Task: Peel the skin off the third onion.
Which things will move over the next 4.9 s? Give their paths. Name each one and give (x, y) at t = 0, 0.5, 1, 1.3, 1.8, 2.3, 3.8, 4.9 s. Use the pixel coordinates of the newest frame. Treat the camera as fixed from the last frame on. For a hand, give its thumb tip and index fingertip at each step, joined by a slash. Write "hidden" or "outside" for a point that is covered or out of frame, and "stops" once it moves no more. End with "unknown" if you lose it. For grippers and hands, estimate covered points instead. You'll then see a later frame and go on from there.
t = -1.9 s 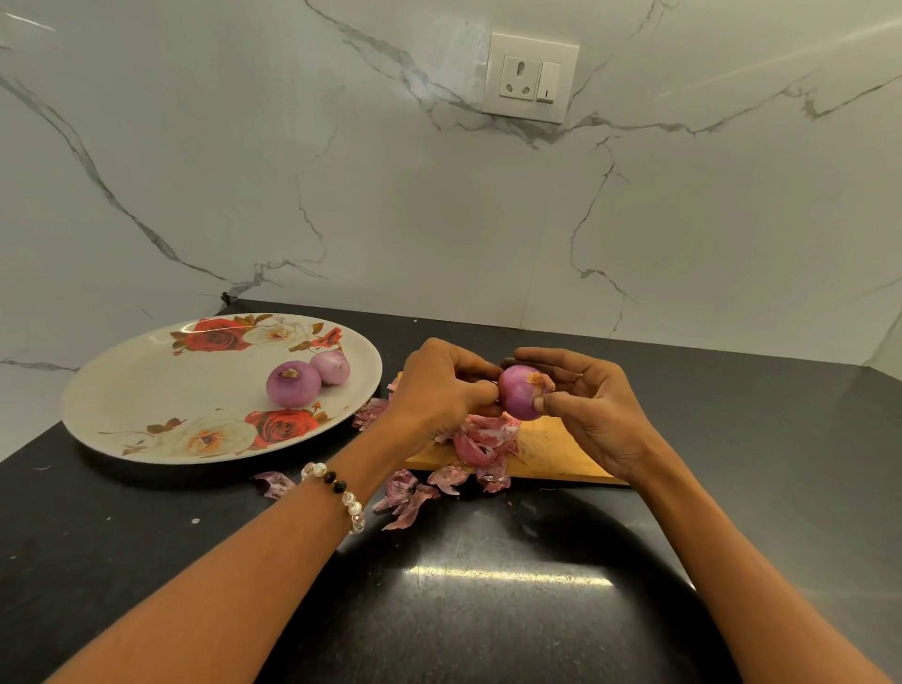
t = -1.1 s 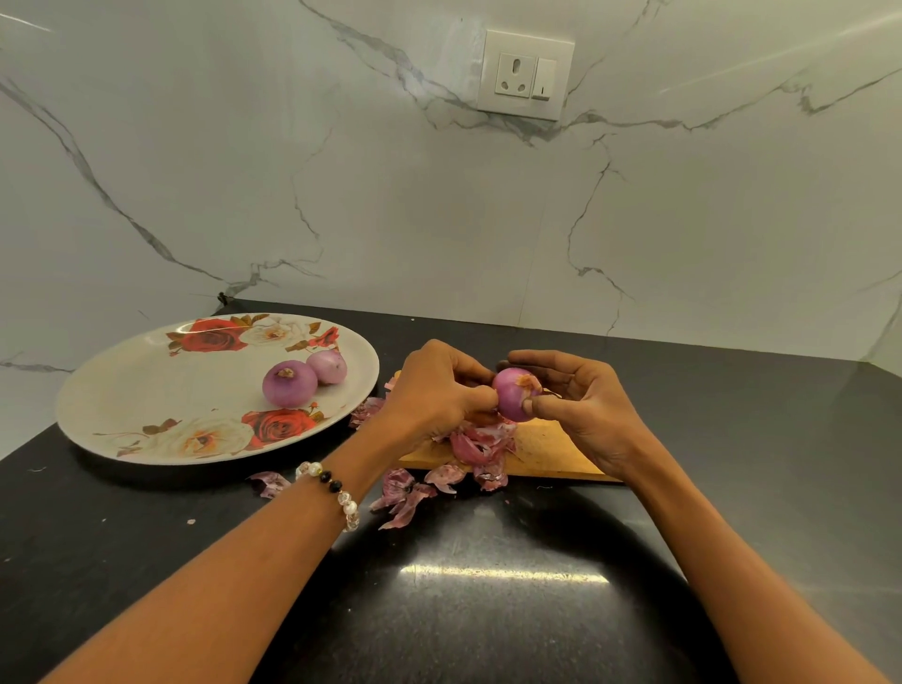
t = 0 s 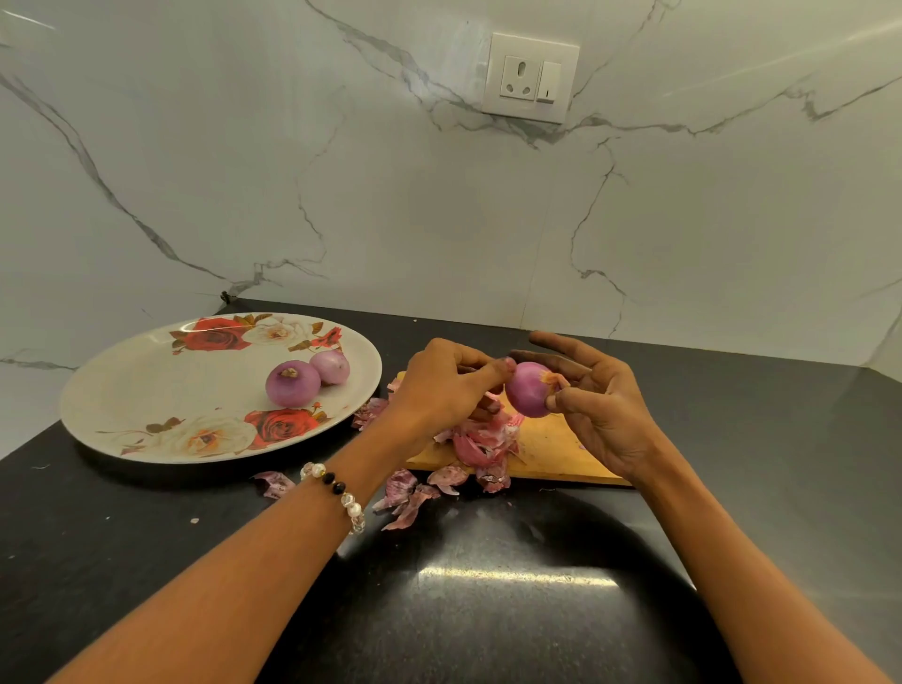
red onion: (531, 389) (525, 394) (533, 383) (531, 390) (534, 382) (529, 380) (537, 369) (514, 376)
left hand: (509, 366)/(506, 371) (495, 397)/(501, 378) (481, 371)/(487, 362) (507, 360)/(505, 371) (494, 383)/(492, 381) (516, 375)/(509, 371) (481, 364)/(505, 359) (504, 368)/(503, 352)
right hand: (542, 407)/(531, 342) (539, 413)/(524, 344) (547, 400)/(540, 336) (541, 408)/(533, 342) (545, 400)/(541, 333) (541, 384)/(535, 337) (560, 359)/(536, 349) (509, 409)/(520, 351)

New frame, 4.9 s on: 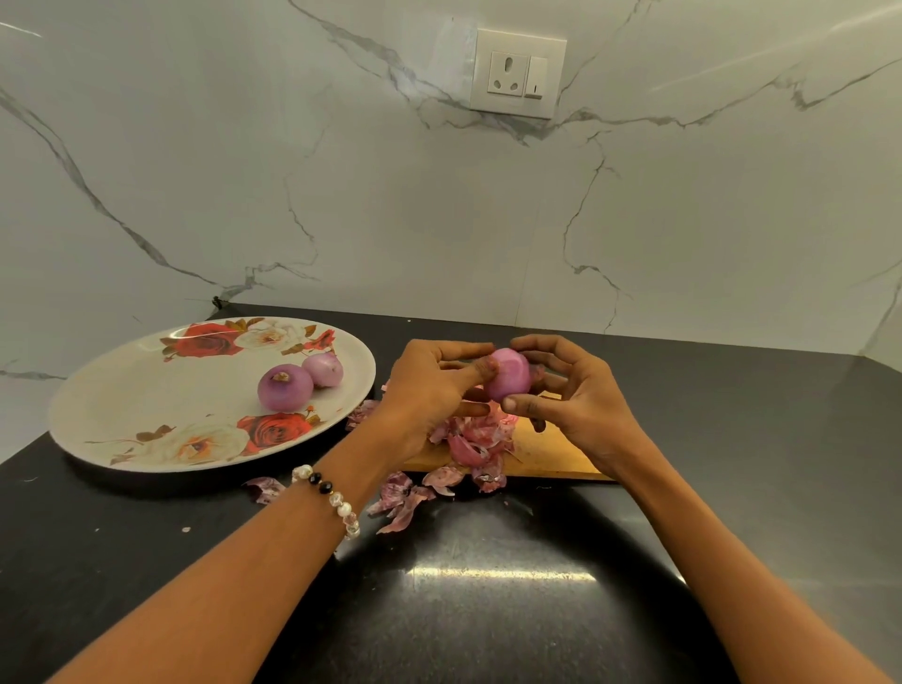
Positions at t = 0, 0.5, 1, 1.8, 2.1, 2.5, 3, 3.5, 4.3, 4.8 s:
left hand: (497, 367)/(496, 350) (492, 381)/(494, 361) (496, 385)/(496, 365) (493, 370)/(491, 365) (478, 367)/(480, 372) (497, 366)/(493, 352) (487, 376)/(491, 368) (487, 376)/(486, 364) (482, 382)/(487, 371) (482, 383)/(488, 371)

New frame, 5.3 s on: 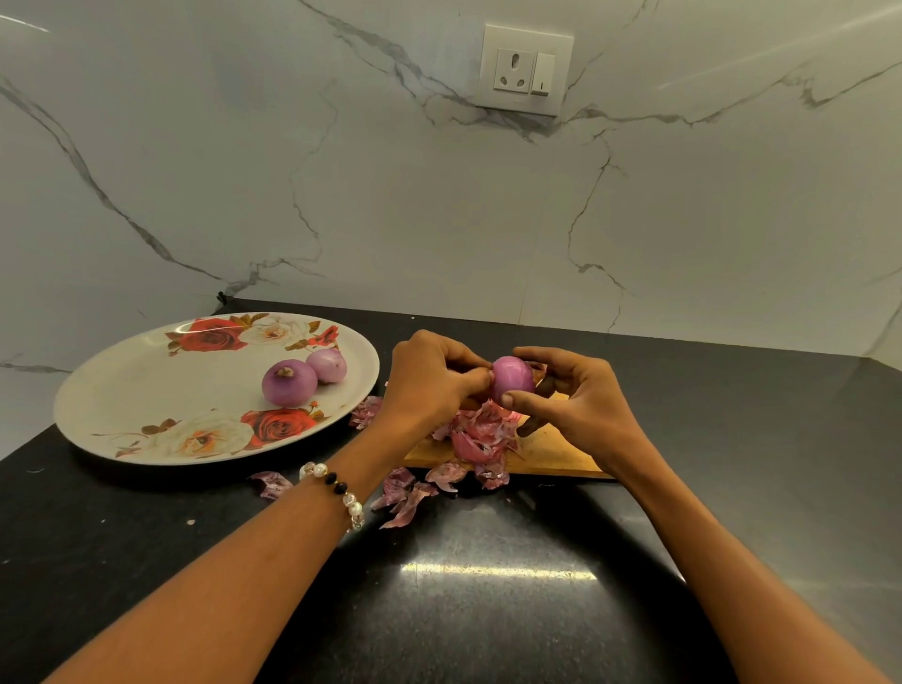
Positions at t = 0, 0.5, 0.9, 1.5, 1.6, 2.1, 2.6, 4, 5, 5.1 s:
left hand: (489, 371)/(489, 363) (492, 372)/(487, 375) (486, 357)/(479, 364) (493, 365)/(492, 352) (491, 367)/(491, 354) (495, 372)/(492, 358) (491, 359)/(488, 354) (508, 365)/(502, 338) (494, 368)/(492, 362) (488, 367)/(489, 359)
right hand: (508, 404)/(513, 355) (504, 401)/(514, 346) (516, 388)/(523, 337) (510, 397)/(517, 343) (508, 397)/(515, 342) (509, 396)/(515, 343) (513, 389)/(522, 336) (525, 376)/(522, 344) (522, 379)/(512, 352) (521, 379)/(512, 352)

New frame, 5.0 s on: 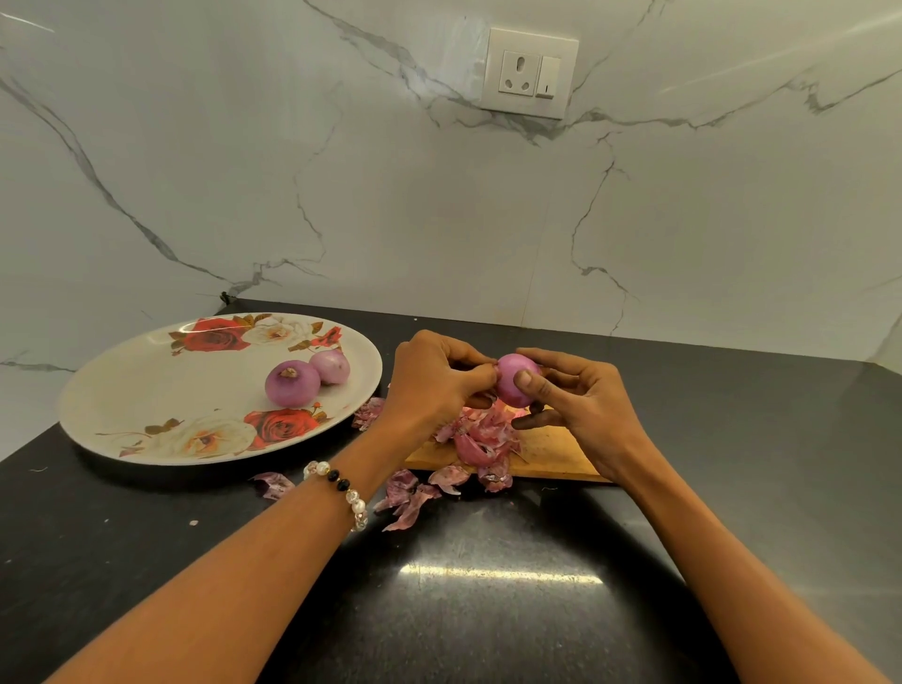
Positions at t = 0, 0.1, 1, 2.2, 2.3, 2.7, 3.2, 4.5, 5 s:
left hand: (498, 370)/(496, 365) (492, 369)/(493, 361) (485, 357)/(490, 340) (525, 372)/(516, 343) (518, 374)/(511, 346) (503, 389)/(508, 362) (518, 389)/(510, 355) (508, 375)/(505, 365) (485, 334)/(484, 367)
right hand: (526, 383)/(516, 355) (525, 382)/(515, 355) (540, 366)/(527, 350) (539, 354)/(513, 368) (534, 358)/(512, 367) (524, 374)/(517, 372) (531, 363)/(515, 370) (545, 351)/(518, 370) (526, 381)/(520, 354)

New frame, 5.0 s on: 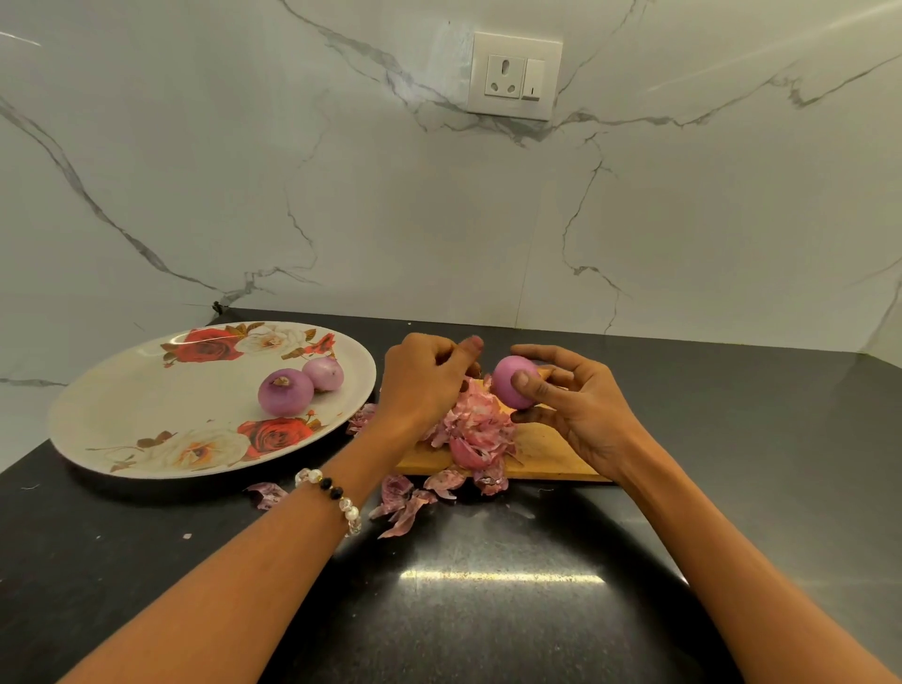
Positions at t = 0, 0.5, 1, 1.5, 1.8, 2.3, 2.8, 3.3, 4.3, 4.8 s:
left hand: (477, 337)/(476, 369) (508, 369)/(508, 343) (500, 371)/(502, 354) (505, 367)/(507, 350) (484, 365)/(496, 344) (493, 365)/(500, 356) (483, 364)/(497, 349) (489, 365)/(496, 355) (498, 361)/(498, 358) (479, 351)/(485, 355)
right hand: (518, 383)/(513, 356) (502, 408)/(507, 347) (484, 414)/(497, 359) (480, 397)/(501, 353) (478, 398)/(503, 344) (478, 393)/(507, 341) (480, 391)/(506, 338) (479, 399)/(505, 346) (504, 396)/(509, 362) (504, 393)/(512, 355)

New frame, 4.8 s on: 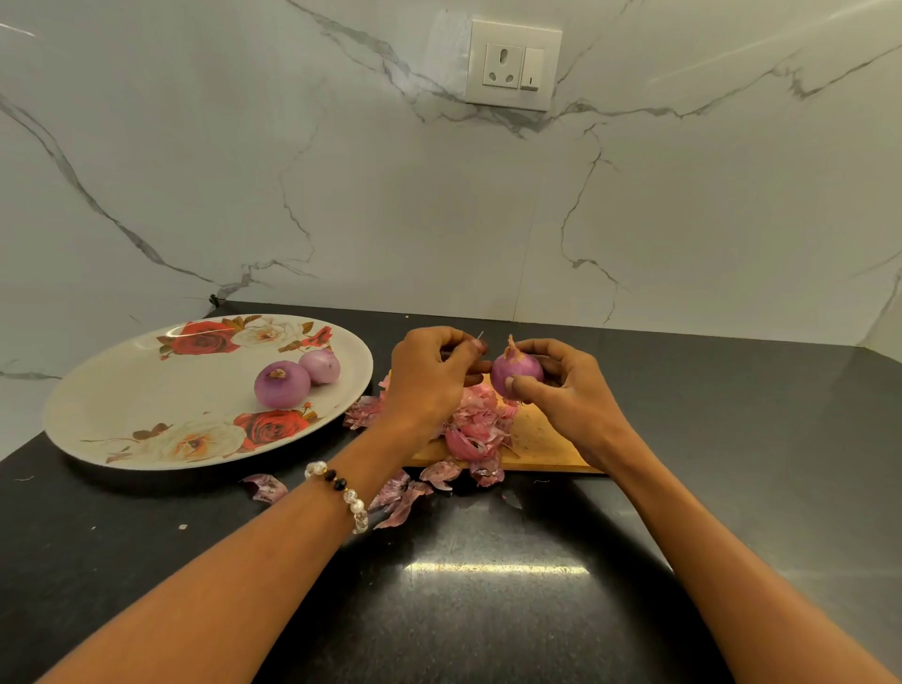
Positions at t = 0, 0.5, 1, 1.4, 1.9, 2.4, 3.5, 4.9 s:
red onion: (516, 374) (512, 374) (511, 366) (524, 360) (526, 360) (510, 377) (512, 359) (557, 343)
left hand: (476, 344)/(482, 347) (499, 354)/(495, 343) (477, 341)/(487, 346) (450, 335)/(470, 341) (497, 341)/(485, 356) (499, 360)/(502, 345) (457, 343)/(470, 348) (469, 345)/(475, 339)
right hand: (501, 386)/(510, 347) (495, 392)/(505, 347) (493, 384)/(510, 338) (512, 371)/(526, 332) (523, 372)/(526, 330) (500, 398)/(498, 346) (497, 377)/(515, 329) (566, 345)/(564, 327)

